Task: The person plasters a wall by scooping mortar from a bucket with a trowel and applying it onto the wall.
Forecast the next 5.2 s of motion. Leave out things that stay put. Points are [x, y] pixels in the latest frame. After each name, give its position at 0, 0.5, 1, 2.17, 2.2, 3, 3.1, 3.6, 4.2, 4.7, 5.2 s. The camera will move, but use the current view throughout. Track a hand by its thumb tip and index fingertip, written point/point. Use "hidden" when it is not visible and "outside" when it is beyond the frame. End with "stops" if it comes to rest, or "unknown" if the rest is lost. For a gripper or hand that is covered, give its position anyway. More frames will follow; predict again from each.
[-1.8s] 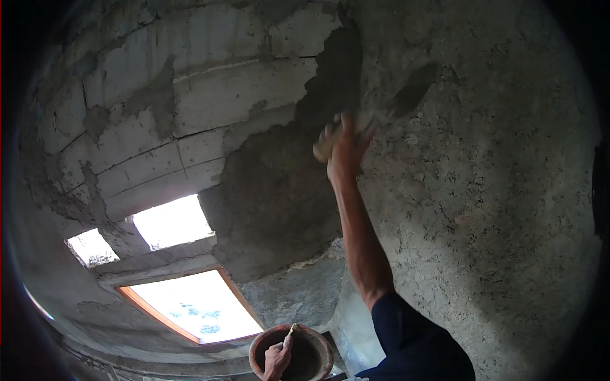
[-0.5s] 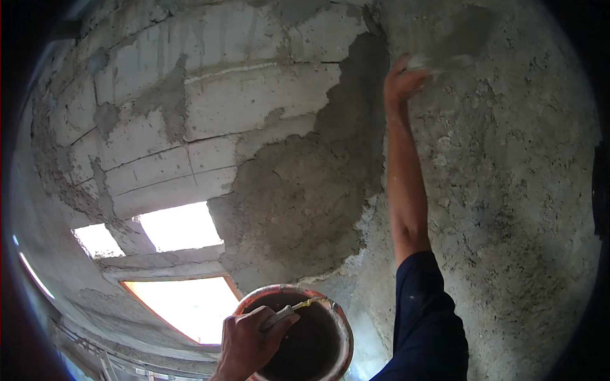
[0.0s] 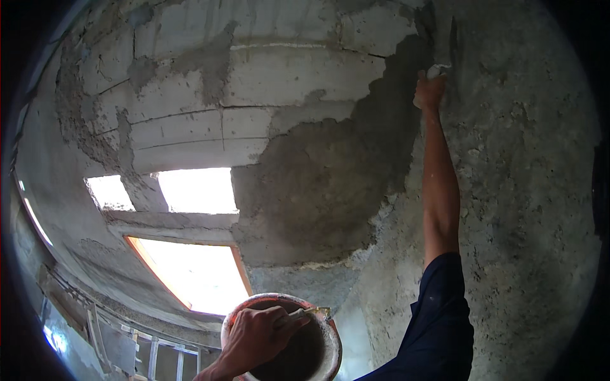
metal trowel with wooden handle: [448, 59] [412, 263] [301, 338] [300, 355] [300, 355] [309, 345] [308, 344] [305, 347] [311, 349] [344, 328] [458, 156]
left hand: [303, 324]/[282, 328] [295, 323]/[284, 323] [297, 314]/[284, 316] [295, 313]/[282, 320] [296, 313]/[282, 320] [303, 316]/[287, 324] [301, 315]/[286, 325] [299, 316]/[285, 322] [297, 316]/[284, 322] [292, 309]/[286, 309] [291, 316]/[280, 323]
right hand: [418, 74]/[436, 76] [417, 308]/[425, 284] [324, 359]/[320, 344] [340, 371]/[340, 367] [341, 372]/[340, 367] [337, 371]/[340, 359] [337, 371]/[341, 359] [334, 372]/[337, 366] [339, 377]/[336, 372] [366, 369]/[357, 367] [421, 176]/[419, 171]

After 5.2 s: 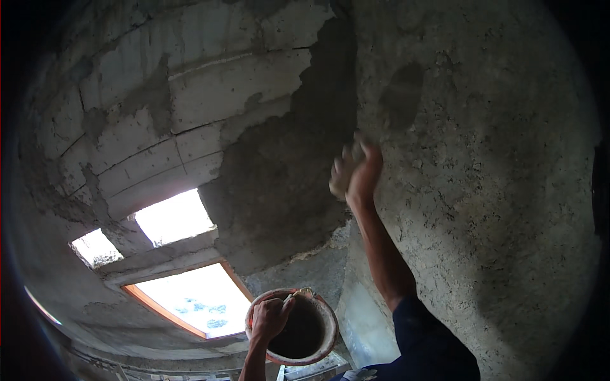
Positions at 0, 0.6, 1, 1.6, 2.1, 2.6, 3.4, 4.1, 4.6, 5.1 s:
metal trowel with wooden handle: [393, 114] [455, 23] [400, 38] [363, 89] [363, 92] [343, 27] [336, 28] [339, 43] [335, 21] [340, 31]
left hand: [292, 302]/[284, 312] [293, 306]/[284, 318] [287, 310]/[278, 324] [291, 312]/[285, 326] [299, 317]/[289, 329] [293, 312]/[285, 325] [290, 309]/[282, 325] [296, 310]/[289, 324] stops
right hand: [363, 142]/[361, 138] [401, 17]/[428, 23] [352, 53]/[383, 51] [349, 111]/[365, 104] [363, 124]/[372, 115] [348, 38]/[361, 35] [335, 40]/[346, 42] [337, 57]/[348, 58] [335, 27]/[342, 36] [340, 44]/[351, 45]

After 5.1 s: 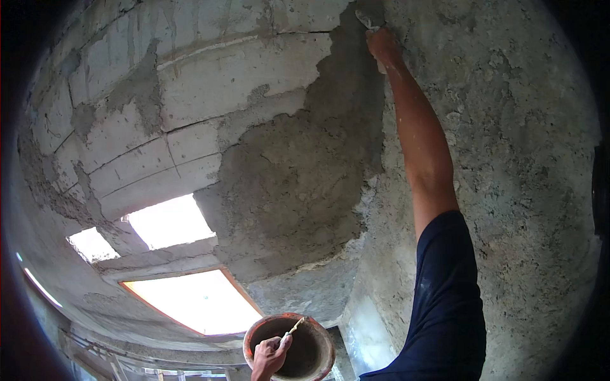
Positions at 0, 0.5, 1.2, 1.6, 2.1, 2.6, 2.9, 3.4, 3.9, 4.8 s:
metal trowel with wooden handle: [366, 17] [370, 39] [370, 69] [367, 34] [370, 12] [363, 39] [369, 38] [364, 26] [368, 29] [367, 37]
round orange mortar bucket: [289, 348] [296, 358] stops
left hand: [292, 336]/[285, 350] [299, 343]/[290, 356] [299, 347]/[288, 357] [298, 344]/[287, 357] stops
right hand: [366, 31]/[378, 34] [370, 59]/[382, 60] [368, 90]/[382, 89] [365, 50]/[377, 52] [365, 24]/[374, 28] [365, 56]/[376, 58] [369, 55]/[381, 55] [362, 43]/[373, 50] [365, 43]/[373, 48] [366, 55]/[378, 59]

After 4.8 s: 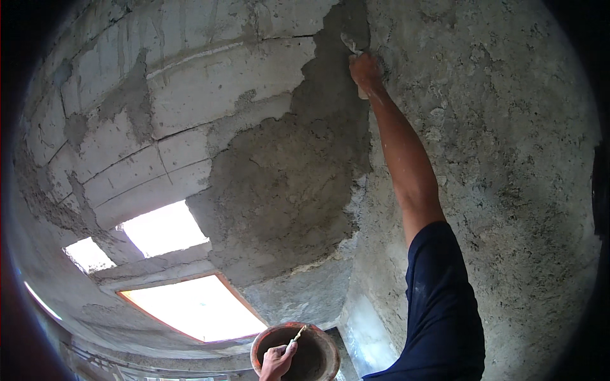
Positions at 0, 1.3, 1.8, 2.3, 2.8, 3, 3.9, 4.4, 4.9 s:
metal trowel with wooden handle: [351, 39] [346, 25] [355, 58] [351, 35] [363, 153] [359, 265] [354, 371] outside outside
round orange mortar bucket: [295, 355] [286, 352] [294, 359] [294, 360] [288, 362] [291, 366] outside stops
left hand: [293, 342]/[293, 355] [284, 342]/[287, 352] [294, 347]/[294, 353] [296, 346]/[294, 361] [290, 346]/[285, 360] [291, 348]/[287, 363] [298, 370]/outside [287, 375]/outside [278, 379]/outside
right hand: [350, 57]/[363, 60] [348, 40]/[358, 45] [354, 77]/[364, 78] [351, 51]/[360, 56] [370, 176]/[379, 174] [368, 292]/[377, 283] outside/[381, 374] outside outside

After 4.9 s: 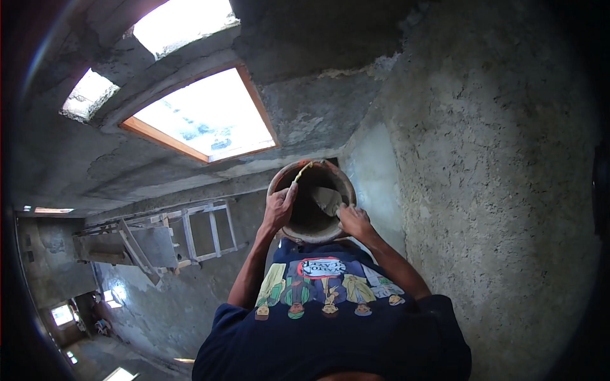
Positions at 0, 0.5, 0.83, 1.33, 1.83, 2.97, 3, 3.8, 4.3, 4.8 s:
metal trowel with wooden handle: [330, 202] [320, 192] [311, 216] [323, 216] [322, 209] [322, 206] [322, 206] [320, 195] [317, 204] [311, 217]
left hand: [294, 185]/[289, 203] [294, 182]/[290, 194] [294, 181]/[288, 198] [290, 182]/[288, 192] [289, 178]/[287, 189] [287, 178]/[289, 184] [287, 178]/[289, 184] [286, 179]/[287, 182] [291, 177]/[293, 183] [292, 176]/[288, 189]
right hand: [340, 220]/[344, 210] [326, 206]/[327, 207] [327, 230]/[327, 220] [349, 231]/[352, 219] [351, 231]/[351, 219] [341, 231]/[346, 224] [340, 232]/[346, 224] [335, 203]/[341, 193] [336, 205]/[337, 201] [336, 222]/[332, 212]

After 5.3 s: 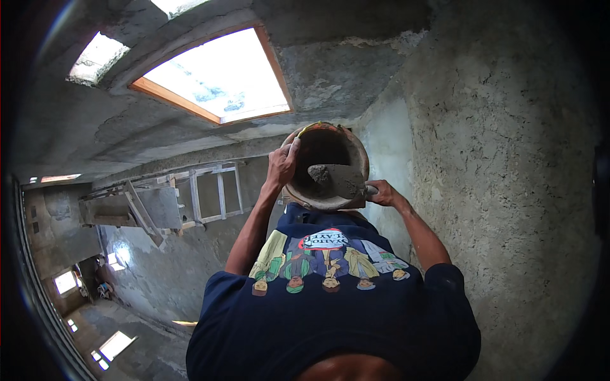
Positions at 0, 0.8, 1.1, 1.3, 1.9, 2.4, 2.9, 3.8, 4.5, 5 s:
metal trowel with wooden handle: [347, 183] [399, 78] outside hidden hidden hidden hidden hidden hidden hidden
round orange mortar bucket: [324, 166] [323, 162] [320, 154] [314, 145] [305, 148] [317, 146] [316, 149] [311, 151] stops
left hand: [297, 140]/[297, 151] [315, 140]/[313, 150] [321, 132]/[310, 148] [315, 132]/[305, 148] [303, 135]/[296, 151] [312, 137]/[305, 155] [311, 139]/[304, 158] [305, 140]/[299, 160] stops
right hand: [363, 199]/[360, 187] [415, 105]/[421, 100] [445, 18]/[452, 13] outside unknown

